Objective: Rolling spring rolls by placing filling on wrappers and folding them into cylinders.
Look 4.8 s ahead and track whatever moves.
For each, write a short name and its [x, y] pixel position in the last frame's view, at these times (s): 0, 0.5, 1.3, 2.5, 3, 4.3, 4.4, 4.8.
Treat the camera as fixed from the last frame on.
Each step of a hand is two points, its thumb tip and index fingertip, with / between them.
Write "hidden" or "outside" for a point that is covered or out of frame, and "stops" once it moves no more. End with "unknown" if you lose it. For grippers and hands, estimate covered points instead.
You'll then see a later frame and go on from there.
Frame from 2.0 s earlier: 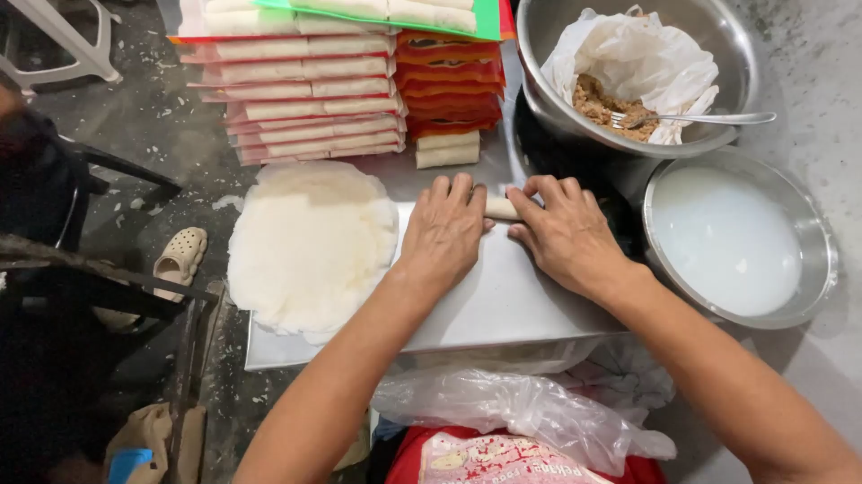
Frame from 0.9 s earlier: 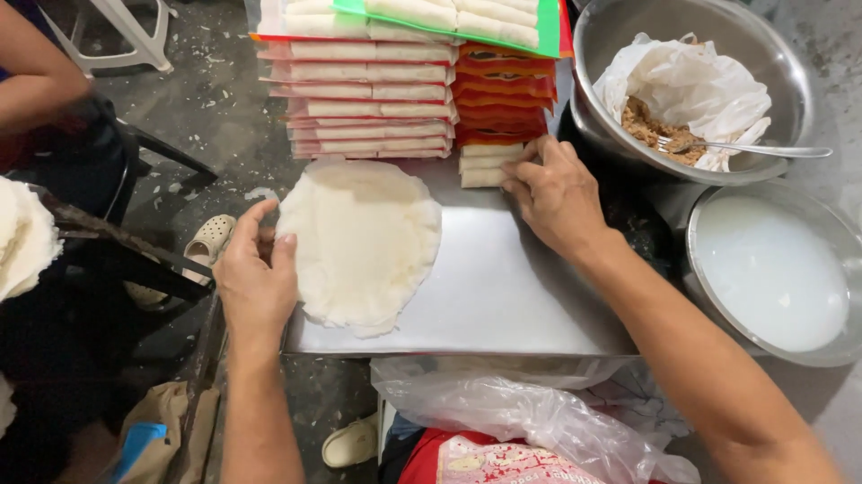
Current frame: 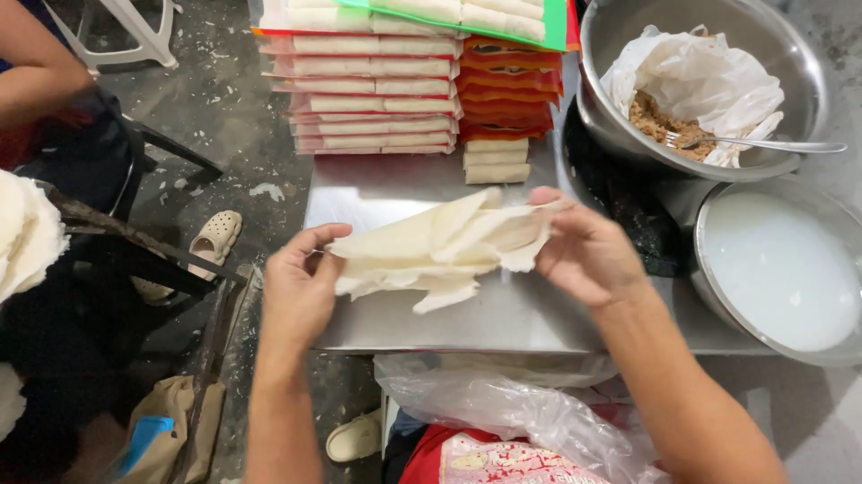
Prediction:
stack of round wrappers: [424, 251] [424, 258] [372, 241] [367, 235] stops
thin spring roll wrapper: [509, 235] [508, 262] [608, 288] [528, 292] [535, 292] [544, 294] stops
metal fork: [753, 142] [753, 142] [753, 142] [753, 142] [753, 142] [749, 110] [745, 116] [744, 116]
left hand: [339, 263]/[348, 239] [408, 215]/[398, 217] [325, 199]/[308, 175] [513, 339]/[529, 342] [510, 340]/[517, 354] [513, 349]/[516, 362] [513, 348]/[515, 361] [507, 344]/[516, 359]
right hand: [550, 216]/[535, 198] [536, 233]/[536, 221] [605, 209]/[585, 203] [537, 289]/[542, 219] [480, 297]/[490, 231] [775, 111]/[752, 124] [776, 108]/[736, 121] [744, 122]/[727, 131]

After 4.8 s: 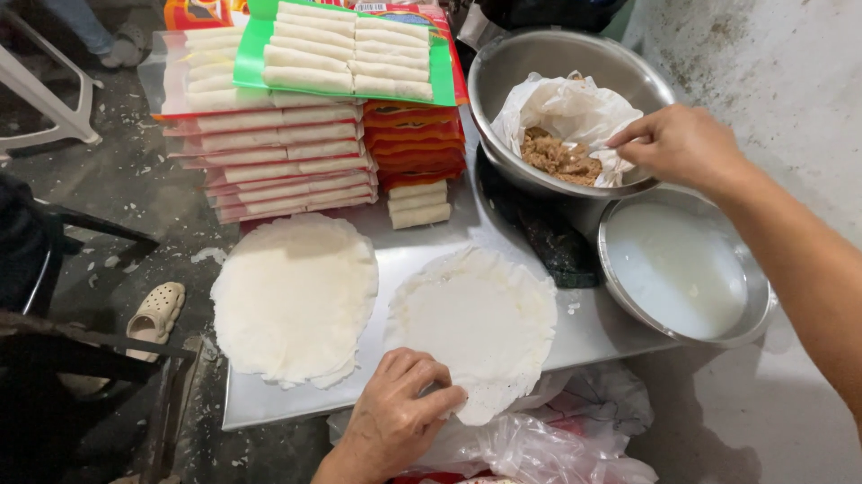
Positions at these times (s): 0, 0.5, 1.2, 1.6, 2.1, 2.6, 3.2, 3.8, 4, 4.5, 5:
thin spring roll wrapper: [473, 329] [474, 314] [476, 332] [476, 332] [476, 332] [476, 332] [476, 332] [474, 305] [473, 299] stops
metal fork: [617, 144] [530, 327] [525, 350] [506, 330] [616, 161] [638, 165] [670, 163] [651, 162] stops
steel bowl with bag of filling: [574, 116] [574, 116] [574, 116] [574, 116] [574, 116] [595, 113] [605, 117] [597, 121] stops
left hand: [445, 384]/[454, 399] [452, 356]/[454, 360] [434, 379]/[444, 392] [434, 379]/[442, 391] [466, 371]/[470, 331] [504, 148]/[481, 145] [484, 170]/[476, 161] [435, 341]/[433, 342] [422, 305]/[421, 274] [465, 358]/[463, 350] [477, 340]/[472, 335]
right hand: [618, 149]/[609, 157] [559, 340]/[518, 326] [562, 353]/[524, 352] [543, 337]/[505, 330] [660, 181]/[602, 163] [599, 194]/[599, 166] [599, 207]/[607, 181] [528, 341]/[525, 340] [523, 314]/[519, 291] [477, 353]/[476, 350] [481, 327]/[483, 331]

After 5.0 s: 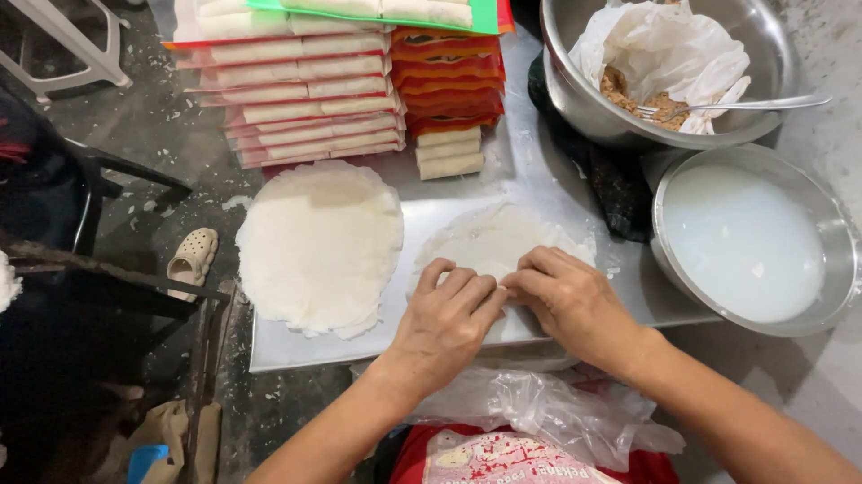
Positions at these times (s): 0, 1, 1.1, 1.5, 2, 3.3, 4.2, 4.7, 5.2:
thin spring roll wrapper: [501, 255] [474, 257] [472, 257] [489, 253] [489, 249] [488, 241] [489, 212] [492, 197] [468, 124]
left hand: [506, 301]/[500, 296] [398, 302]/[419, 284] [400, 308]/[415, 300] [481, 296]/[493, 284] [473, 272]/[467, 281] [462, 256]/[462, 253] [459, 221]/[465, 220] [474, 200]/[475, 185] [359, 205]/[358, 178]
right hand: [510, 288]/[511, 292] [493, 300]/[480, 291] [489, 299]/[472, 289] [501, 296]/[497, 294] [497, 277]/[496, 266] [514, 251]/[503, 251] [515, 217]/[505, 217] [504, 214]/[496, 178] [486, 133]/[488, 121]

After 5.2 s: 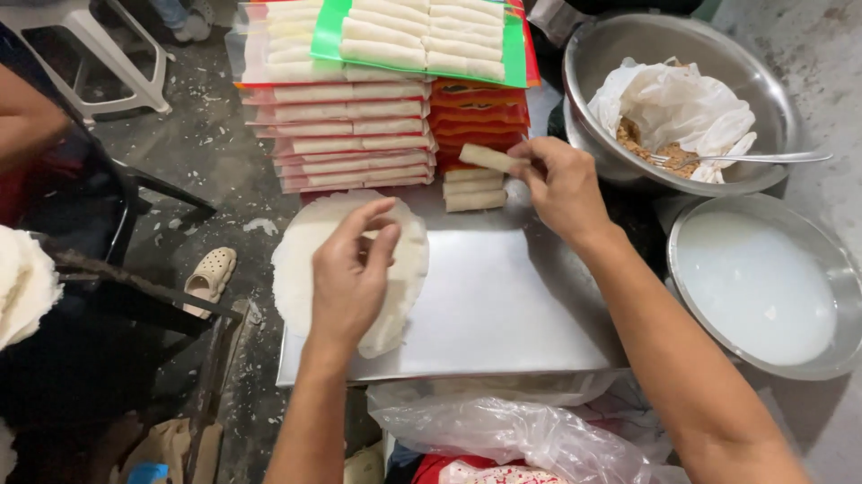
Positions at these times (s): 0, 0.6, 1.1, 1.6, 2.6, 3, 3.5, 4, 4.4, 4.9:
stack of round wrappers: [350, 272] [364, 271] [413, 260] [427, 284] [356, 295] stops
thin spring roll wrapper: [492, 160] [469, 172] [477, 172] stops
thin spring roll wrapper: hidden hidden hidden [444, 292] [571, 287] [541, 293] [541, 293] [541, 293] [523, 313] [521, 314]
left hand: [394, 226]/[394, 202] [305, 270]/[287, 232] [404, 284]/[392, 260] [422, 299]/[358, 236] [309, 241]/[299, 224] [422, 278]/[416, 258] [482, 313]/[470, 303] [517, 364]/[536, 368] [503, 361]/[507, 372] [505, 361]/[507, 373]
right hand: [509, 169]/[511, 158] [460, 205]/[450, 201] [403, 328]/[413, 261] [426, 323]/[447, 302] [581, 223]/[563, 224] [573, 264]/[567, 219] [612, 268]/[604, 222] [678, 310]/[686, 267] [498, 312]/[518, 250] [508, 300]/[532, 243]

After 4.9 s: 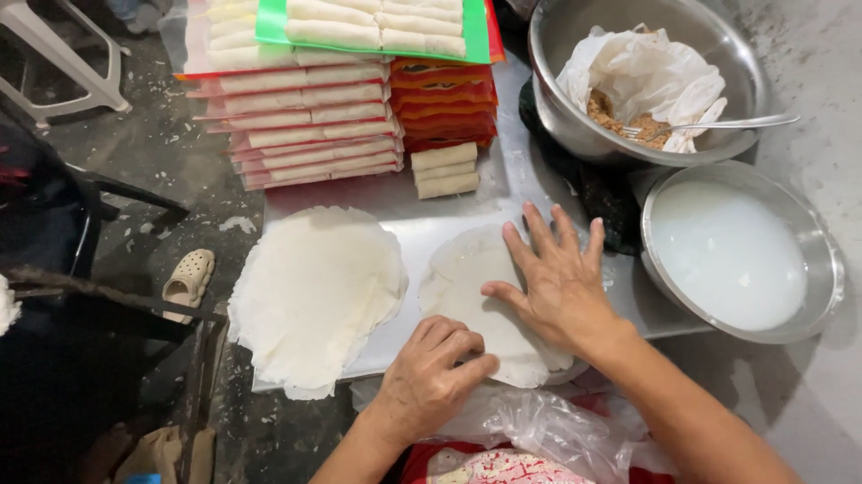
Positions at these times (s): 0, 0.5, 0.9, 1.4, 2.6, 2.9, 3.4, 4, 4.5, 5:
metal fork: [708, 126] [694, 133] [694, 72] [661, 110] [694, 113] [703, 151] [578, 332] [567, 333] [584, 330] [589, 242]
right hand: [486, 288]/[508, 227] [718, 148]/[704, 161] [733, 60]/[688, 68] [672, 107]/[642, 111] [701, 117]/[688, 127] [739, 169]/[702, 167] [619, 348]/[570, 331] [607, 339]/[559, 334] [640, 341]/[591, 328] [647, 283]/[595, 246]

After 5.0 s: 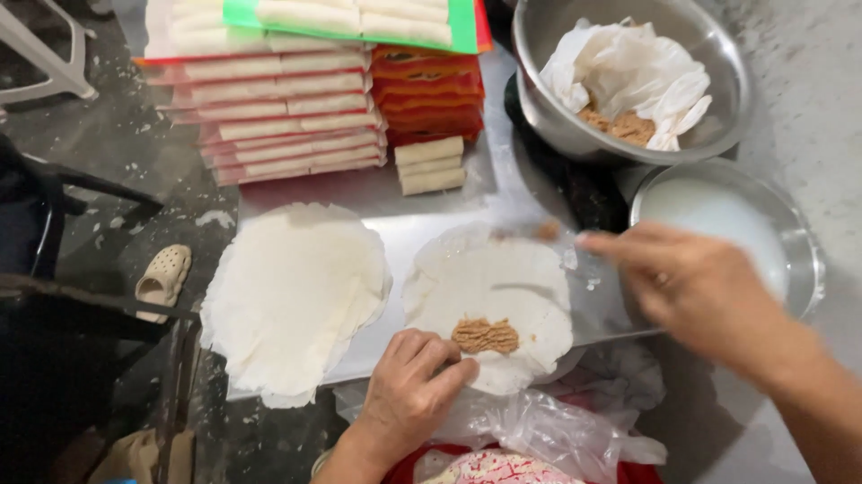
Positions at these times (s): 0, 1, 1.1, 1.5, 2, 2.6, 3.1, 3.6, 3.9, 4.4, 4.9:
thin spring roll wrapper: [486, 307] [491, 271] [490, 270] [484, 270] [485, 269] [489, 267] [454, 272] [475, 264] stops
metal fork: [575, 238] [709, 139] stops
left hand: [466, 355]/[466, 366] [479, 319]/[480, 299] [477, 326]/[481, 296] [477, 333]/[480, 316] [489, 310]/[490, 296] [466, 308]/[511, 296] [427, 322]/[420, 316] [468, 309]/[490, 296] [463, 315]/[480, 287] [473, 296]/[464, 292] [461, 271]/[454, 277]
right hand: [632, 279]/[581, 242] [554, 297]/[552, 301] [547, 299]/[540, 292] [497, 328]/[491, 321] [515, 303]/[500, 304] [539, 306]/[552, 304] [491, 315]/[454, 298] [484, 310]/[482, 306] [489, 327]/[477, 292] [479, 289]/[485, 291] [486, 282]/[485, 283]

